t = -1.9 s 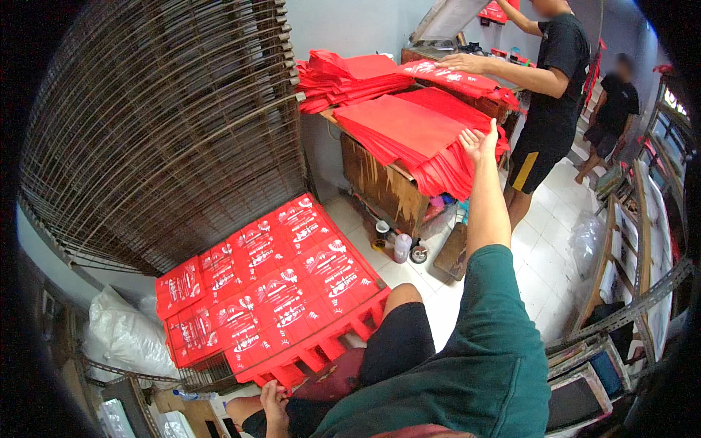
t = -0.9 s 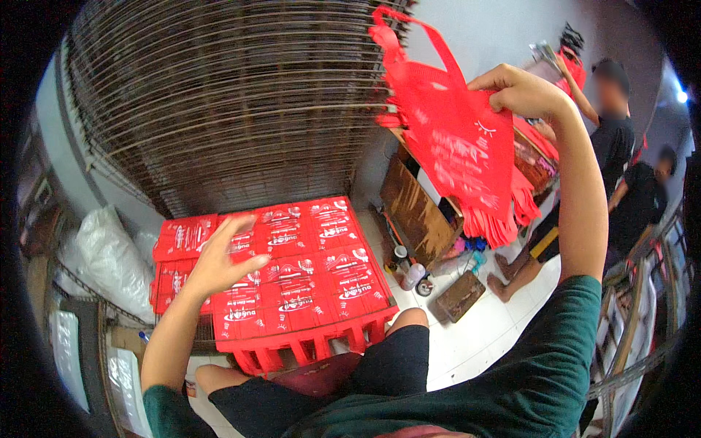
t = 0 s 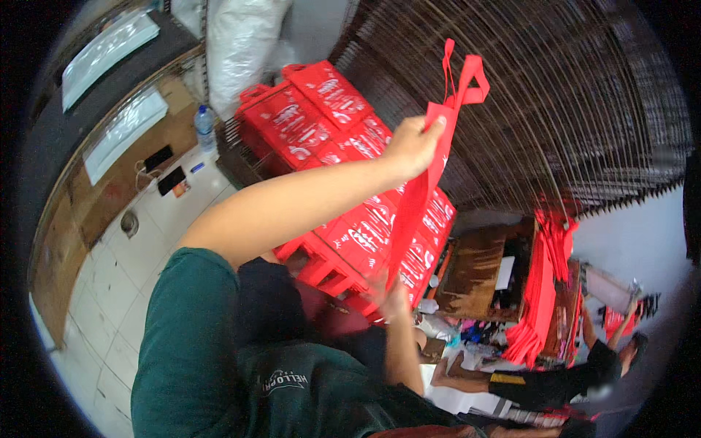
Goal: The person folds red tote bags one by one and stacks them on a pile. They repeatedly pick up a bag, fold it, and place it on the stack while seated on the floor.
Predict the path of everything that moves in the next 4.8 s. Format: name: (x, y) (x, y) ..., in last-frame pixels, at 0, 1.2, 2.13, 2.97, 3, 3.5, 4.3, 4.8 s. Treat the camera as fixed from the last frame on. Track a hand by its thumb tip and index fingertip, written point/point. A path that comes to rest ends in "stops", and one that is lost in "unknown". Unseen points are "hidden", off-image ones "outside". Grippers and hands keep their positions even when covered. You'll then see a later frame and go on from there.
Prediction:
red printed tote bag: (418, 197) (289, 119) (290, 123) (298, 122) stops
red printed tote bag: hidden hidden hidden hidden hidden hidden (566, 325) (554, 302)
left hand: (440, 119)/(442, 136) (253, 102)/(244, 92) (250, 111)/(245, 102) (250, 165)/(242, 153) (257, 177)/(250, 164) (322, 330)/(319, 315) (318, 308)/(312, 297) (367, 314)/(360, 308)
right hand: (401, 268)/(378, 269) (318, 161)/(328, 157) (316, 165)/(325, 161) (436, 280)/(445, 272) (441, 285)/(451, 278) (516, 328)/(519, 325) (555, 349)/(541, 335) (557, 314)/(556, 308)

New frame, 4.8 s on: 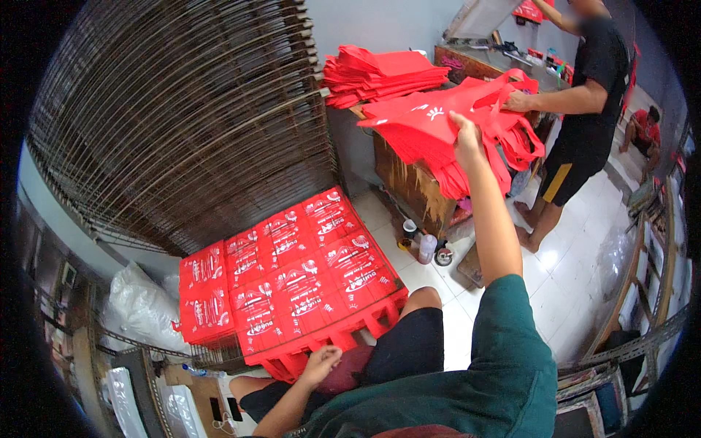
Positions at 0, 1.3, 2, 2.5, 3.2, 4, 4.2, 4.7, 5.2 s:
red printed tote bag: (433, 115) (191, 336) (136, 372) (149, 367) (155, 369) (160, 373) (179, 360) (271, 299) (338, 273)
left hand: (340, 352)/(340, 351) (124, 333)/(131, 318) (74, 365)/(78, 348) (88, 372)/(92, 360) (91, 375)/(96, 364) (108, 351)/(116, 344) (141, 330)/(155, 325) (209, 244)/(224, 241) (255, 270)/(269, 274)
right hand: (451, 113)/(443, 112) (341, 290)/(302, 302) (212, 371)/(206, 370) (233, 344)/(229, 320) (243, 327)/(240, 319) (266, 330)/(266, 324) (263, 326)/(260, 321) (346, 292)/(327, 291) (393, 283)/(389, 276)

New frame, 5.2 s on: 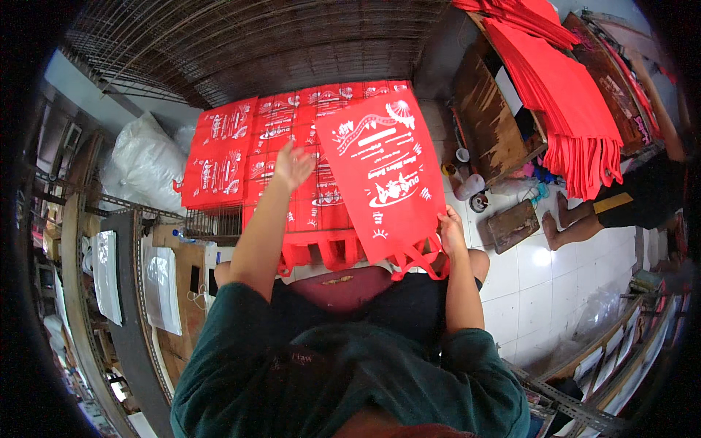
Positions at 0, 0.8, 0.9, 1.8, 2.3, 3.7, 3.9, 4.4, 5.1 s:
red printed tote bag: (383, 175) (404, 189) stops
red printed tote bag: hidden (601, 99) (601, 99) (593, 107) (553, 122) (341, 168) (346, 168) (336, 174) (323, 165)
left hand: (289, 140)/(304, 148) (287, 232)/(298, 237) (295, 228)/(308, 233) (491, 98)/(490, 122) (489, 76)/(496, 87) (284, 235)/(290, 230) (264, 247)/(278, 239) (283, 237)/(280, 237) (288, 244)/(304, 225)
right hand: (439, 214)/(438, 205) (621, 170)/(603, 168) (612, 157)/(601, 160) (562, 117)/(559, 124) (535, 218)/(511, 186) (386, 172)/(400, 139) (385, 166)/(400, 135) (376, 172)/(388, 139) (380, 147)/(398, 114)

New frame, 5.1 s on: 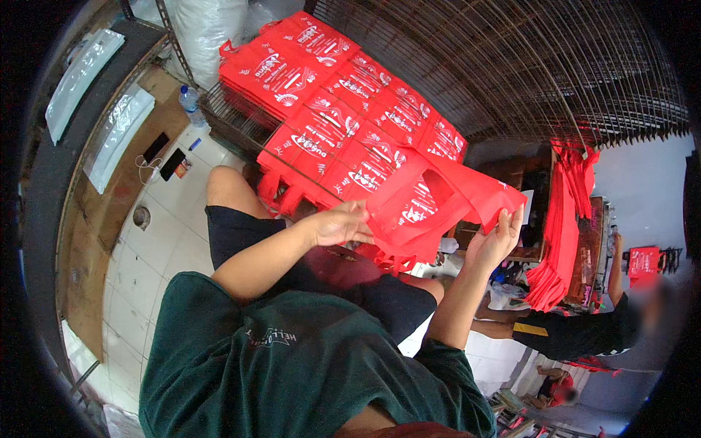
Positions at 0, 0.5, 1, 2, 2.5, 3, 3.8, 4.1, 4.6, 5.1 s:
red printed tote bag: (466, 188) (403, 142) (368, 69) (362, 81) stops
red printed tote bag: hidden hidden hidden hidden (575, 233) (579, 249) (571, 246) (556, 241) (451, 162) (426, 113)
left hand: (374, 213)/(384, 204) (321, 117)/(362, 140) (336, 75)/(337, 80) (327, 136)/(316, 107) (355, 197)/(353, 165) (427, 227)/(428, 196) (562, 236)/(564, 238) (544, 221)/(550, 218) (422, 139)/(434, 154) (403, 104)/(412, 116)
right hand: (505, 210)/(519, 199) (451, 139)/(458, 125) (402, 111)/(411, 102) (388, 132)/(397, 128) (556, 294)/(563, 296) (562, 277)/(562, 277) (507, 292)/(507, 284) (529, 304)/(524, 279) (483, 191)/(487, 168) (449, 151)/(452, 140)

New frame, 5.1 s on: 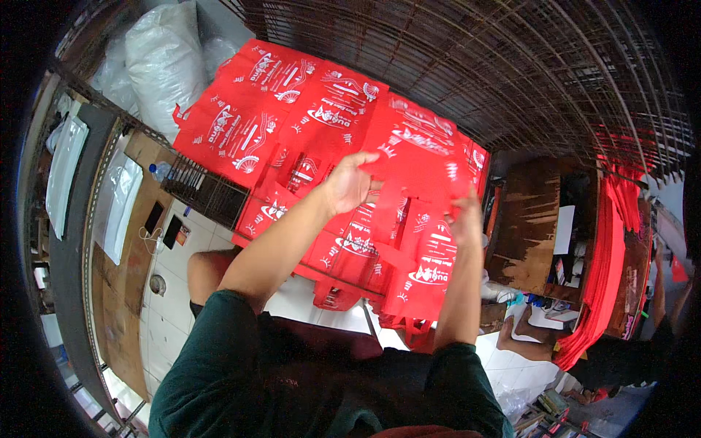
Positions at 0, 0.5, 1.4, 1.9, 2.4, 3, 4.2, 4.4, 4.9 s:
red printed tote bag: (427, 263) (427, 263) (427, 263) (427, 262) (451, 293) (329, 261) (289, 199) stops
red printed tote bag: (416, 153) (400, 142) stops
left hand: (376, 155)/(395, 164) (361, 166)/(356, 160) (350, 242)/(346, 224) (385, 303)/(376, 293) (395, 306)/(396, 314) (282, 283)/(303, 276) (316, 234)/(310, 224) (354, 224)/(349, 224) (358, 210)/(358, 209)
right hand: (457, 200)/(463, 176) (420, 194)/(433, 183) (469, 281)/(471, 275) (454, 304)/(453, 298) (486, 321)/(493, 298) (391, 264)/(394, 194) (373, 232)/(379, 224) (372, 231)/(377, 226) (376, 221)/(381, 218)

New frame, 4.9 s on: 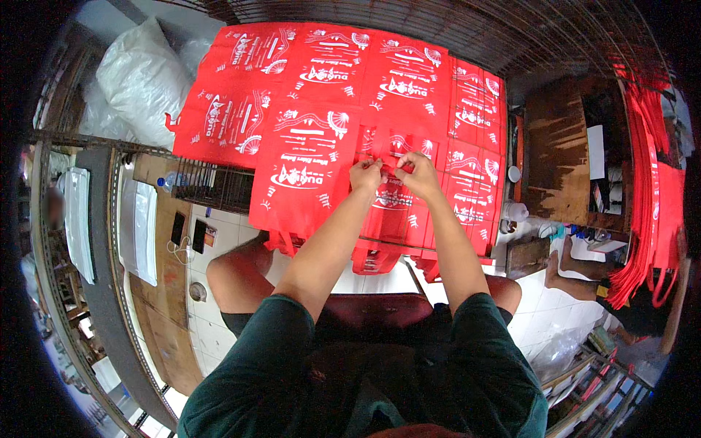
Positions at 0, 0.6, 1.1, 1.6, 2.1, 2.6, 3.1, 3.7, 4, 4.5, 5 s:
red printed tote bag: hidden hidden hidden hidden hidden hidden hidden hidden (666, 197) (653, 197) (653, 253)
left hand: (378, 163)/(378, 162) (381, 158)/(381, 157) (376, 171)/(366, 163) (388, 186)/(390, 169) (397, 165)/(397, 160) (390, 167)/(395, 158) (395, 169)/(396, 162) (386, 179)/(387, 173) (383, 189)/(380, 163) (395, 232)/(395, 203) (644, 286)/(636, 278)
right hand: (400, 171)/(404, 166) (406, 173)/(402, 170) (416, 179)/(416, 166) (406, 187)/(408, 182) (412, 176)/(419, 167) (416, 174)/(416, 158) (417, 171)/(412, 161) (418, 192)/(414, 178) (537, 226)/(553, 213) (642, 255)/(647, 251) (632, 298)/(642, 295)

